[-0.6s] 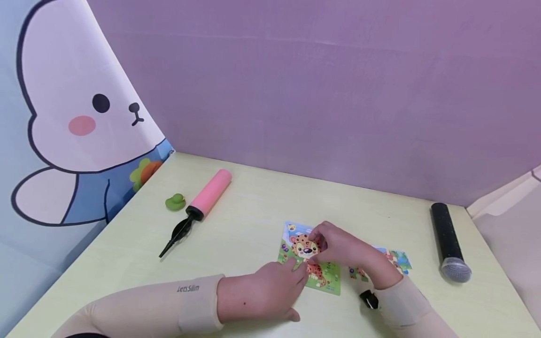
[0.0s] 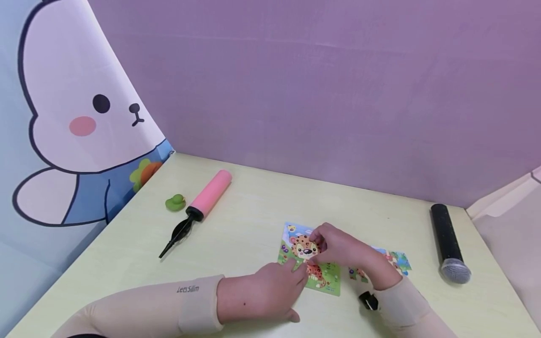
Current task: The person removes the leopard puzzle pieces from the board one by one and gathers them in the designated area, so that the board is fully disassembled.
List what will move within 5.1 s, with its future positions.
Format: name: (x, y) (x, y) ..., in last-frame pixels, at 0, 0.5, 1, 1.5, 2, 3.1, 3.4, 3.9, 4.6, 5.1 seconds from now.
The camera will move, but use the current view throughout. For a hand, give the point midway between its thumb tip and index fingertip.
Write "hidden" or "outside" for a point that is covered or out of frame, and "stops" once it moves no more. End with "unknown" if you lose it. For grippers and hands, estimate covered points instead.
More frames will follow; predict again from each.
leopard face puzzle piece: (309, 252) (310, 249) (310, 251) (309, 250) (313, 246) (378, 256) (381, 270) (382, 276) stops
right hand: (309, 254) (309, 252) (310, 251) (307, 249) (312, 241) (378, 253) (384, 268) (384, 270) (378, 266) (371, 257)

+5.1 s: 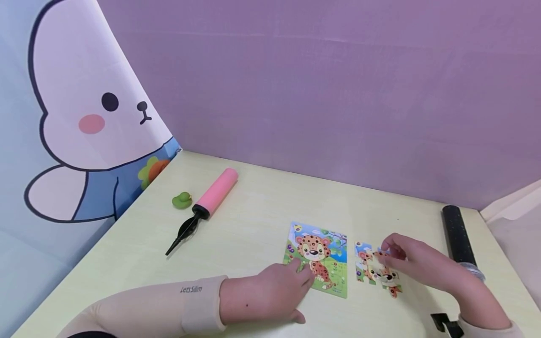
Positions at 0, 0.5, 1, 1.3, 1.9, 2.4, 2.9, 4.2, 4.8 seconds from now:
left hand: (309, 300) (310, 301) (312, 301) (317, 299) (320, 292) stops
right hand: (379, 259) (366, 241) (337, 246) (330, 252) (325, 255) (325, 259) stops

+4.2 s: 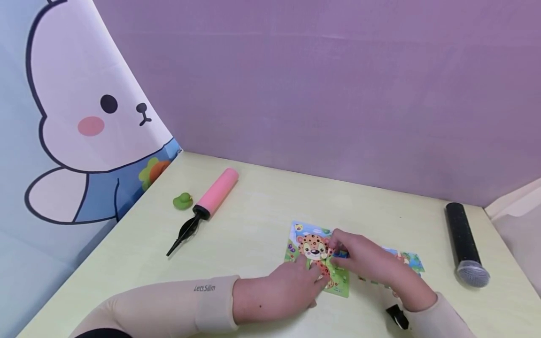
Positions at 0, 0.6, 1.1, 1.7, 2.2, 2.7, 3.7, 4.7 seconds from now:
blue and green edge puzzle piece: (339, 253) (338, 253) (353, 241) (404, 254) (425, 288) (422, 287) (417, 281) (420, 287)
left hand: (321, 292) (321, 292) (321, 292) (315, 286) (315, 285) (315, 285) (315, 285) (314, 269)
right hand: (330, 259) (330, 257) (353, 246) (399, 257) (424, 289) (420, 284) (411, 278) (354, 247)

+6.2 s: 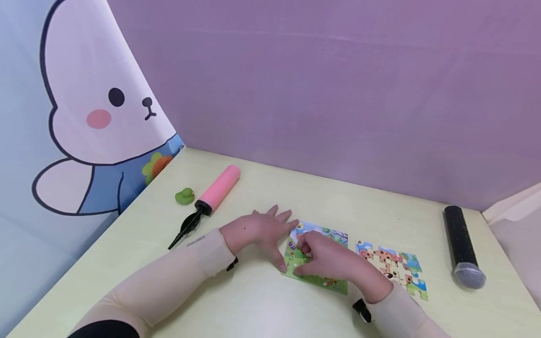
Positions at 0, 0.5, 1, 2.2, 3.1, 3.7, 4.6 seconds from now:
green corner puzzle piece: (295, 265) (295, 262) (296, 261) (302, 261) (320, 252) (369, 269) (371, 292)
right hand: (296, 263) (296, 264) (296, 264) (293, 263) (314, 250) (359, 270) (362, 293)

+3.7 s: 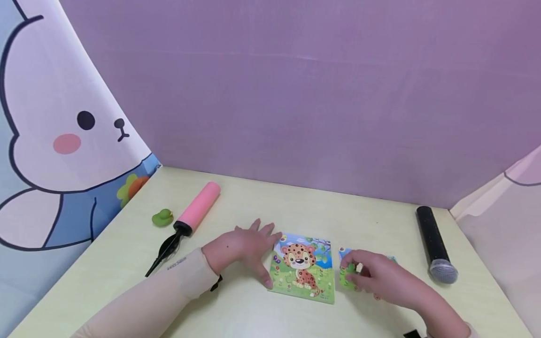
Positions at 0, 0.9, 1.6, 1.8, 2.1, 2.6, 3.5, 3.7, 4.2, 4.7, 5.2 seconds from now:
green corner puzzle piece: (349, 275) (353, 298) (352, 297) (353, 303) stops
leopard body puzzle piece: (302, 284) (302, 284) (302, 284) (302, 284) (302, 284) (302, 284) (301, 279) (302, 278) (302, 278) (300, 277) (332, 267)
right hand: (341, 277) (346, 299) (344, 296) (342, 277) (328, 257) (300, 274) (294, 283) (294, 283) (294, 282) (294, 281) (326, 267)

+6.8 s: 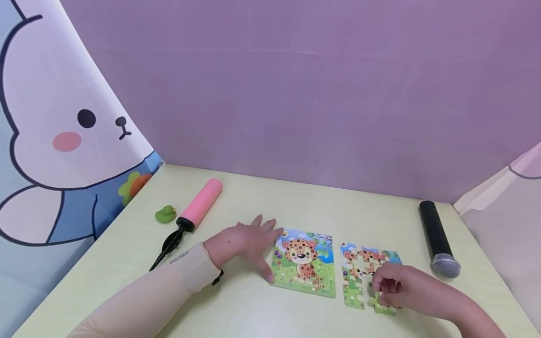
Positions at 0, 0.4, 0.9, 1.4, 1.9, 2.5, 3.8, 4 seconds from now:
green corner puzzle piece with tail: (325, 284) (325, 284) (325, 284) (325, 284) (325, 278) (323, 269) (331, 266) (349, 267)
right hand: (377, 298) (376, 286) (364, 258) (327, 262) (312, 272) (311, 274) (320, 273) (338, 271)

